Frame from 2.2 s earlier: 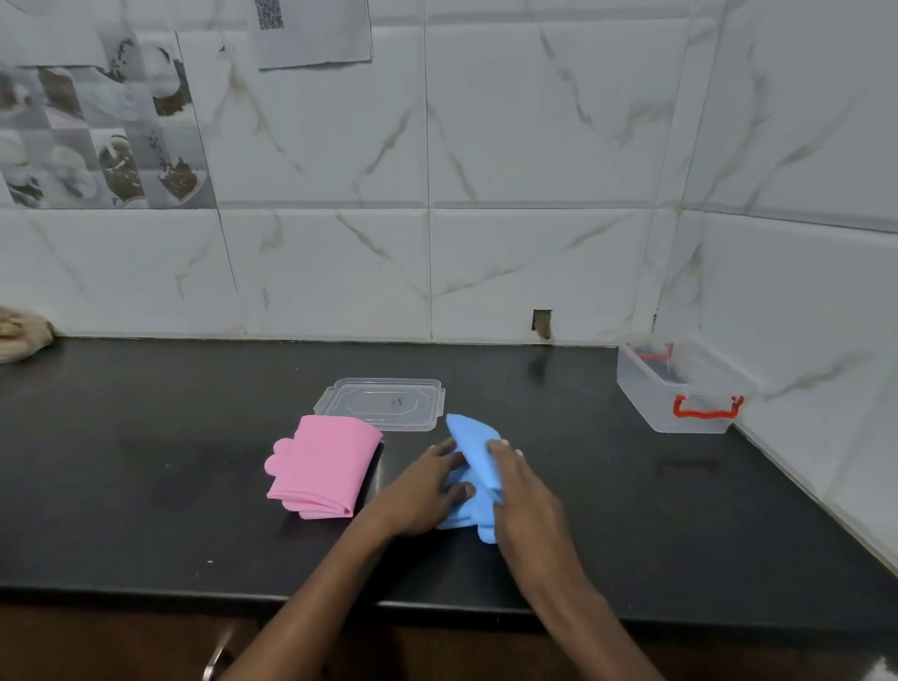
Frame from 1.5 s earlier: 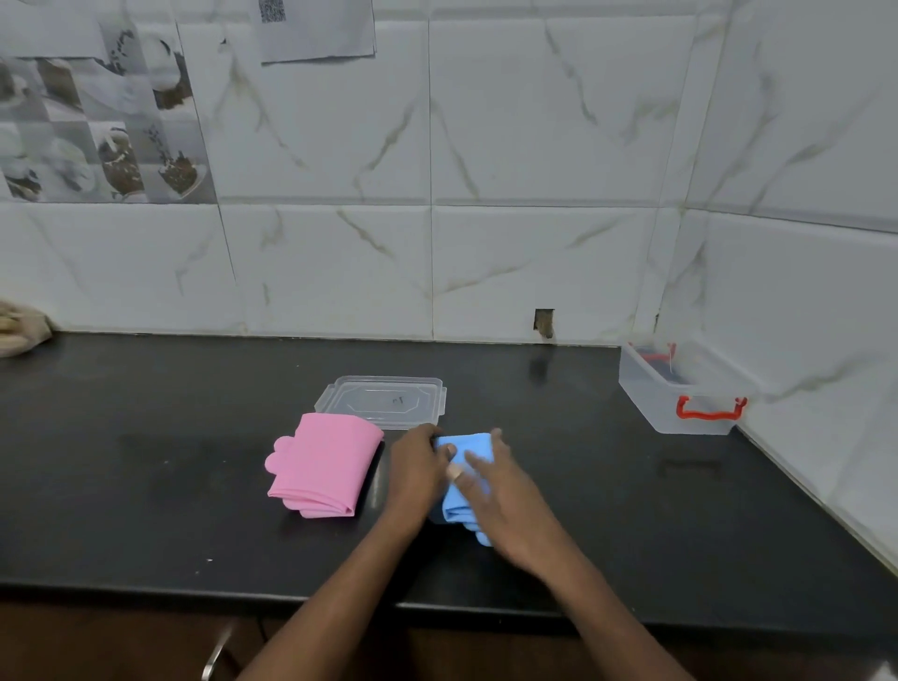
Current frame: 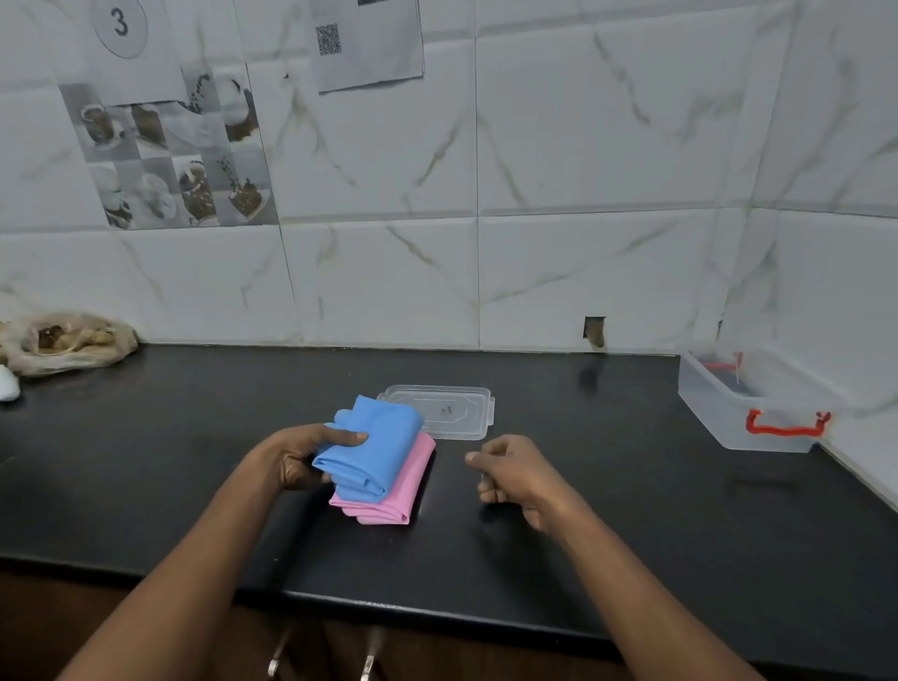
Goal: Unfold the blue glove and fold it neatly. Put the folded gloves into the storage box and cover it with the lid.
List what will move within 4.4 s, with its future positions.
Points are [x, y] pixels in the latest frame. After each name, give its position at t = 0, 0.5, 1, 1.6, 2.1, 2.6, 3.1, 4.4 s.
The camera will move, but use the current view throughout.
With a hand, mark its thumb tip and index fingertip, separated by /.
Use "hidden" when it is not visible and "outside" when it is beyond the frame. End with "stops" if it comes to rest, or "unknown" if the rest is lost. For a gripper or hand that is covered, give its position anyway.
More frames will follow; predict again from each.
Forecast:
blue rubber gloves: [370, 448] [386, 450] [396, 449] [396, 449] [396, 449] [396, 449] [398, 445] [415, 328]
clear storage box with red latches: [752, 402] [752, 402] [752, 402] [755, 392] [596, 414] [562, 455] [549, 451] [561, 463]
left hand: [366, 449]/[367, 446] [374, 438]/[347, 425] [384, 395]/[353, 364] [399, 453]/[406, 422] [393, 429]/[395, 413] [389, 429]/[352, 422] [396, 440]/[344, 409] [376, 330]/[375, 327]
right hand: [464, 456]/[477, 457] [468, 486]/[471, 475] [463, 487]/[466, 458] [709, 408]/[724, 396] [661, 439]/[661, 432] [631, 474]/[620, 451] [610, 472]/[600, 451] [599, 357]/[570, 386]

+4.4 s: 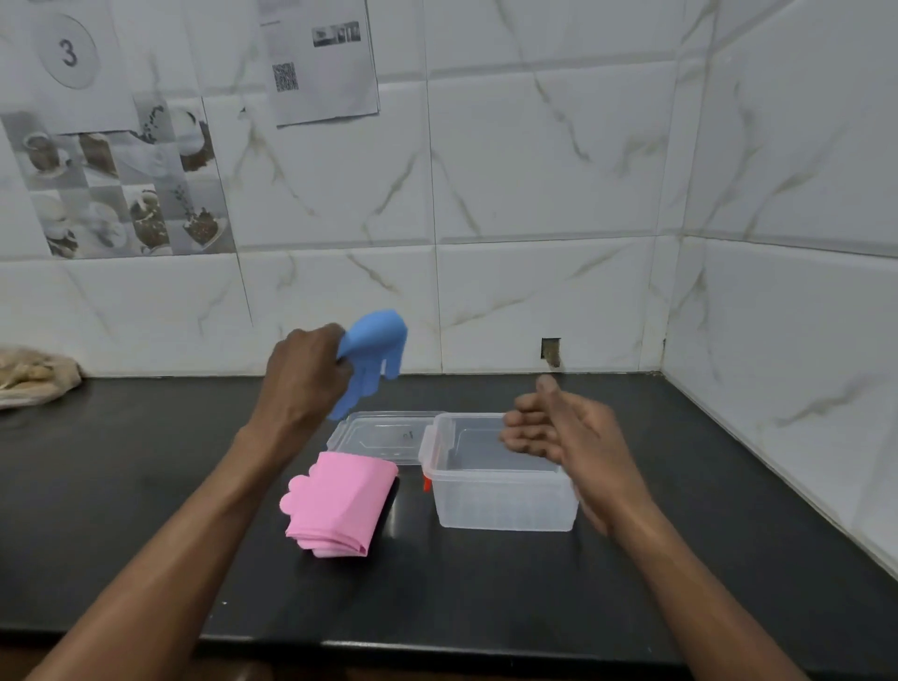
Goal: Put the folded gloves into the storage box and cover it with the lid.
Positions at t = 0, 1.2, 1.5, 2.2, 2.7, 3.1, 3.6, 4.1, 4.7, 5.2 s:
blue rubber gloves: [368, 357] [506, 463] [519, 486] [518, 498] [517, 496] [507, 496] [506, 508] stops
pink rubber gloves: [340, 503] [340, 503] [340, 503] [340, 503] [340, 503] [340, 503] [311, 498] [329, 441] [476, 397] [507, 441]
clear storage box with red latches: [502, 475] [502, 475] [515, 493] [512, 489] [508, 482] stops
left hand: [330, 359]/[329, 356] [481, 490]/[504, 488] [495, 535]/[476, 501] [475, 514]/[491, 481] [468, 511]/[469, 492] [401, 420]/[405, 424] [361, 502]/[370, 485] [310, 425]/[303, 431] [442, 373]/[442, 376] [489, 426]/[482, 432]
right hand: [539, 381]/[517, 408] [526, 481]/[528, 457] [506, 473]/[524, 465] [518, 471]/[500, 454] [523, 468]/[512, 457] [522, 447]/[505, 445] [493, 428]/[486, 428] [450, 415]/[446, 403] [545, 301]/[506, 354] [519, 418]/[534, 436]

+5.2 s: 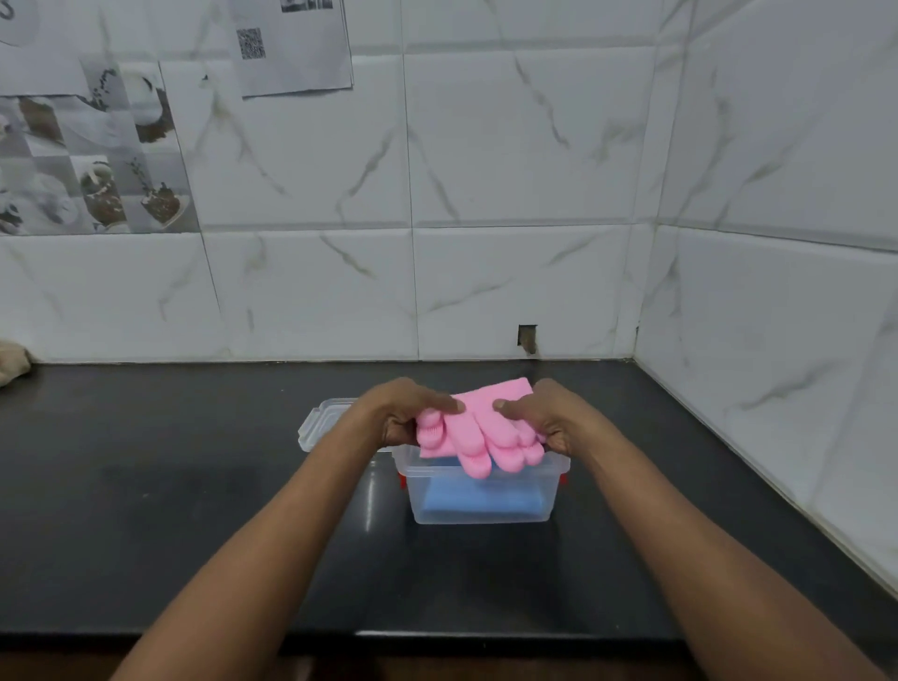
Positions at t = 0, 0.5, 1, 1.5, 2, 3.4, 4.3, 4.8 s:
pink rubber gloves: [480, 425] [478, 446] [485, 448] [481, 446] stops
clear plastic lid: [331, 423] [331, 423] [331, 423] [331, 423] [331, 423] [331, 423] [350, 391] [455, 326]
left hand: [464, 412]/[458, 418] [472, 412]/[451, 422] [480, 451]/[496, 441] [477, 442]/[480, 447] [445, 414]/[453, 417] [447, 434]/[452, 421] [327, 422]/[345, 408] [391, 301]/[436, 284]
right hand: [495, 403]/[509, 421] [514, 438]/[511, 441] [507, 439]/[506, 444] [511, 454]/[502, 435] [510, 440]/[502, 416] [514, 435]/[505, 436] [560, 379]/[554, 368] [520, 314]/[530, 292]

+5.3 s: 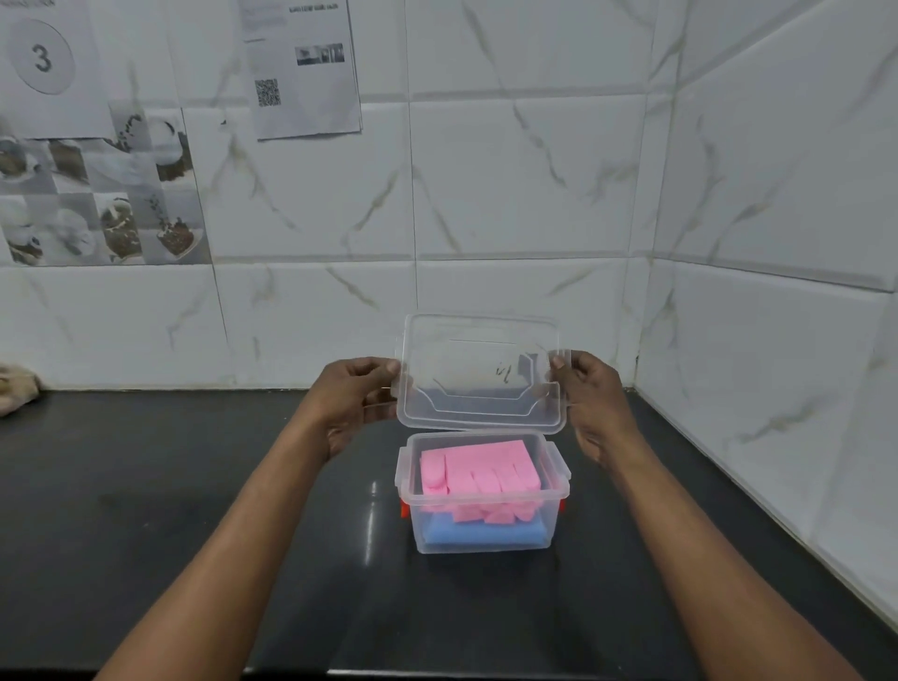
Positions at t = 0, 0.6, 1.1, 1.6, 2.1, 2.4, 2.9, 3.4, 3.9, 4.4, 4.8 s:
clear plastic lid: [481, 372] [479, 457] [467, 462] stops
left hand: [396, 367]/[406, 374] [409, 439]/[390, 451] [402, 448]/[394, 467] [394, 443]/[398, 430] [454, 437]/[441, 414] [493, 446]/[463, 424] [509, 464]/[485, 419] [508, 465]/[485, 419] [506, 461]/[482, 417] [410, 455]/[401, 472] [398, 453]/[413, 464]
right hand: [552, 355]/[541, 362] [543, 428]/[559, 445] [533, 434]/[551, 458] [530, 435]/[529, 419] [520, 443]/[514, 423] [525, 445]/[516, 417] [528, 437]/[526, 466] [529, 450]/[538, 470] [538, 452]/[536, 464] [535, 461]/[518, 408] [537, 457]/[543, 434]

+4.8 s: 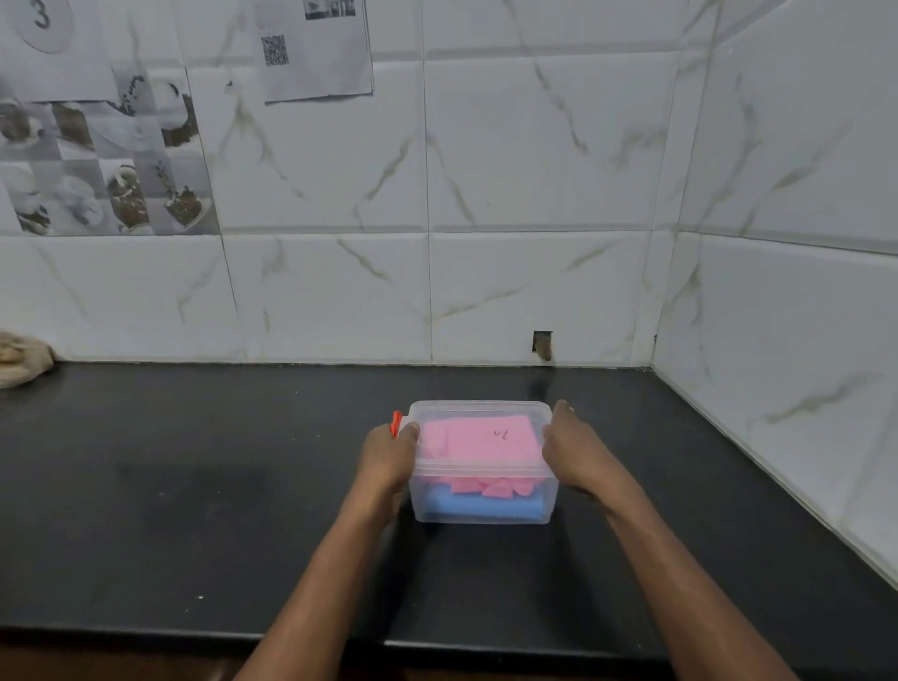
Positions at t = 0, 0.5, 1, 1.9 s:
clear storage box with red latches: [483, 470] [482, 468] [482, 449] [477, 387]
clear plastic lid: [480, 437] [481, 437] [480, 421] [475, 361]
left hand: [411, 427]/[427, 438] [446, 459]/[418, 430] [448, 438]/[424, 415] [455, 373]/[436, 359]
right hand: [554, 434]/[560, 411] [540, 443]/[542, 432] [530, 434]/[528, 427] [513, 367]/[511, 362]

